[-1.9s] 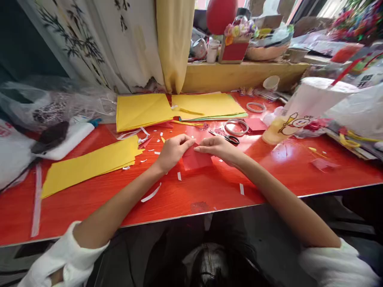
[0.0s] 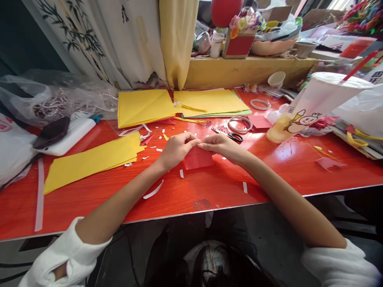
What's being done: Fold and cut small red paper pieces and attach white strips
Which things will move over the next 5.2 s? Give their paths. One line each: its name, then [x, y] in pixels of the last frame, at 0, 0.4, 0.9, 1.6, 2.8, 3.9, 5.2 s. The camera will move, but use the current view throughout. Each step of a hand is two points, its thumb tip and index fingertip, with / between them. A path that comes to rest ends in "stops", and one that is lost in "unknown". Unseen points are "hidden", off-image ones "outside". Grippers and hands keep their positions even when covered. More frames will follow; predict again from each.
small folded red paper: [198, 157] [196, 156] [194, 153] [196, 152] [193, 152] [188, 150] [196, 143]
left hand: [200, 141]/[199, 145] [198, 140]/[197, 145] [196, 136]/[195, 140] [195, 133]/[196, 141] [195, 134]/[192, 140] [190, 134]/[188, 139] [195, 134]/[190, 134]
right hand: [198, 145]/[203, 152] [197, 148]/[201, 152] [196, 147]/[208, 152] [200, 144]/[199, 149] [198, 143]/[199, 149] [197, 146]/[201, 150] [201, 138]/[203, 141]

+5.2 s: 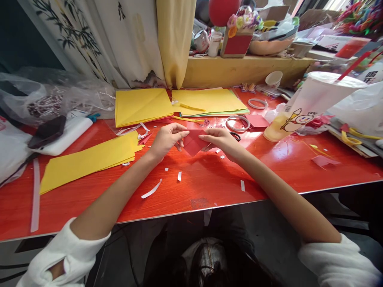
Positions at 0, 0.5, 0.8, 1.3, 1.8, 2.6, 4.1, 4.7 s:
small folded red paper: [194, 142] [202, 141] [202, 141] [197, 145] [199, 136] [193, 137] [199, 143] [196, 143]
left hand: [193, 133]/[188, 133] [197, 140]/[193, 139] [197, 138]/[195, 134] [196, 137]/[200, 131] [194, 133]/[195, 127] [195, 135]/[196, 124] [199, 138]/[201, 137] [197, 135]/[195, 134]

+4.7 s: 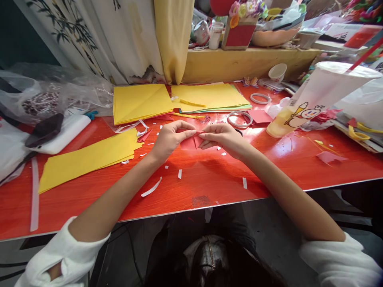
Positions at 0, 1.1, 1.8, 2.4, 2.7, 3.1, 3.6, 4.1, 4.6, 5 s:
small folded red paper: [197, 140] [200, 140] [197, 143] [195, 144] [195, 145] [191, 146] [192, 147] [193, 147] [194, 149] [195, 151]
left hand: [197, 131]/[196, 130] [198, 135]/[205, 127] [199, 138]/[202, 129] [195, 137]/[205, 131] [195, 138]/[206, 134] [199, 136]/[200, 137] [200, 137]/[200, 137] [200, 135]/[200, 139] [200, 137]/[197, 142] [200, 139]/[196, 143]
right hand: [199, 135]/[199, 137] [205, 124]/[204, 133] [202, 133]/[201, 136] [206, 132]/[203, 135] [205, 129]/[204, 137] [199, 134]/[198, 140] [199, 133]/[200, 141] [199, 134]/[200, 140] stops

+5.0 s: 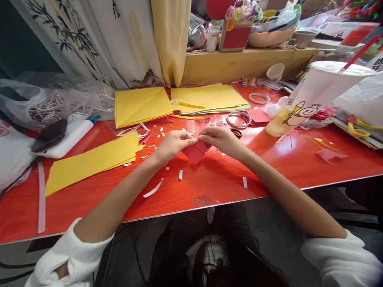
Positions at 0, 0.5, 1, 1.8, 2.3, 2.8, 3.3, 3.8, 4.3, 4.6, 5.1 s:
small folded red paper: [195, 151] [197, 148] [197, 148] [198, 147] [198, 148] [196, 153] [202, 148] [206, 142] [203, 148] [208, 140] [200, 140]
right hand: [198, 137]/[199, 142] [201, 135]/[201, 139] [201, 134]/[201, 139] [201, 136]/[200, 139] [200, 136]/[200, 138] [199, 138]/[202, 142] [203, 132]/[205, 138] [209, 127]/[209, 133] [204, 133]/[204, 139] [210, 125]/[210, 131] [199, 132]/[195, 134]

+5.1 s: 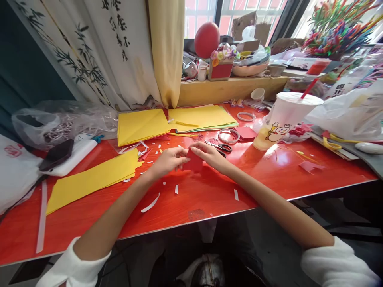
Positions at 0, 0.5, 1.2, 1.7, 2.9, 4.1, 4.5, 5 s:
small folded red paper: [194, 157] [196, 153] [197, 151] [196, 152] [195, 158] [197, 161] [196, 162] [186, 167]
left hand: [193, 159]/[189, 158] [192, 153]/[190, 147] [193, 153]/[190, 155] [192, 153]/[192, 149] [191, 154]/[191, 152] [192, 155]/[191, 157] [193, 158]/[191, 159] [188, 149]/[188, 145]
right hand: [192, 150]/[189, 152] [193, 154]/[190, 152] [192, 156]/[190, 156] [193, 155]/[191, 157] [194, 155]/[189, 153] [193, 159]/[192, 157] [192, 158]/[192, 157] [189, 159]/[186, 165]

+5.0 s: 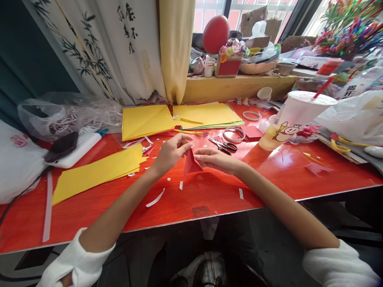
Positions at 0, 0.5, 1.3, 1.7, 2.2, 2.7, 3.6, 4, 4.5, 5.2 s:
small folded red paper: [191, 163] [193, 167] [194, 166] [196, 169] [199, 168] [198, 169] [198, 169] [199, 166] [202, 167] [202, 169]
left hand: [194, 145]/[194, 141] [194, 145]/[196, 145] [194, 154]/[195, 154] [196, 151]/[195, 155] [196, 150]/[194, 156] [194, 154]/[196, 154] [197, 153]/[196, 155] [196, 153]/[196, 152] [195, 146]/[192, 156] [195, 153]/[193, 159]
right hand: [195, 156]/[192, 161] [194, 157]/[189, 160] [193, 160]/[194, 161] [192, 161]/[197, 162] [192, 162]/[196, 162] [193, 162]/[198, 162] [193, 164]/[197, 164] [194, 156]/[190, 164] [194, 157]/[195, 164] [193, 161]/[192, 166]

